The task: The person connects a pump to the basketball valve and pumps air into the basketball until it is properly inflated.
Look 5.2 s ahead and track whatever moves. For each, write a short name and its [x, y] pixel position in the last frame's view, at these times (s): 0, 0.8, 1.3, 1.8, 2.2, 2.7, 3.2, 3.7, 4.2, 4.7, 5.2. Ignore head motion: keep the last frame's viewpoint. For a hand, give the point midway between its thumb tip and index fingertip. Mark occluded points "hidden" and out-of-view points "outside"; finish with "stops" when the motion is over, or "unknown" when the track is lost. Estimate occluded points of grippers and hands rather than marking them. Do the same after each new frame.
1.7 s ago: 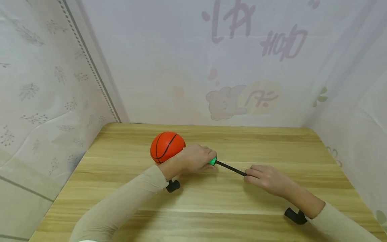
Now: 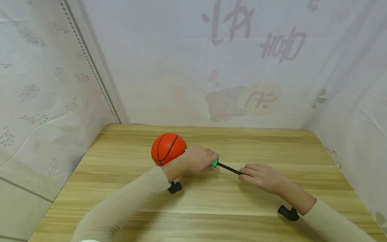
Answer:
right hand: [237, 178] [230, 176] [242, 180] [223, 172] [230, 175] [242, 179] [223, 172] [234, 177] [243, 179] [225, 172] [230, 173]

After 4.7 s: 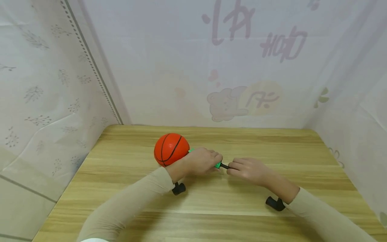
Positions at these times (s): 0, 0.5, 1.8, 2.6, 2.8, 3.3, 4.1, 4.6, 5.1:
right hand: [226, 172] [231, 173] [225, 171] [244, 179] [242, 175] [226, 170] [242, 177] [241, 175] [226, 169]

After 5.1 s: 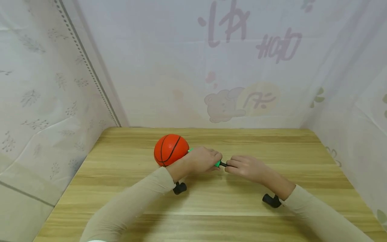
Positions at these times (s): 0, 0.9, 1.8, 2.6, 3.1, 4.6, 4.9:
small orange basketball: [171, 151] [171, 151] [171, 151] [171, 151] [171, 151] [180, 150] [179, 150]
green hand pump with black plunger: [210, 159] [208, 157] [208, 158] [208, 157] [210, 159] [215, 154] [215, 154]
left hand: [213, 166] [210, 164] [211, 165] [210, 164] [213, 165] [186, 150] [185, 150]
right hand: [224, 169] [244, 177] [228, 172] [242, 175] [224, 168] [231, 162] [226, 163]

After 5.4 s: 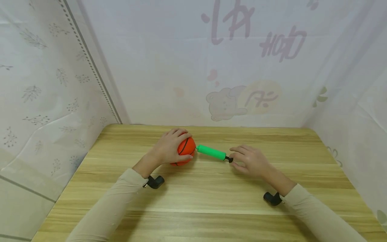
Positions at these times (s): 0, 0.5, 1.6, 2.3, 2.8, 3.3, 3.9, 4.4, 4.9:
green hand pump with black plunger: [215, 154] [214, 155] [217, 152] [219, 154] [221, 154] [231, 152] [243, 152] [243, 155] [244, 156]
right hand: [226, 161] [206, 147] [195, 152] [199, 155] [201, 155] [212, 154] [224, 151] [224, 156] [224, 156]

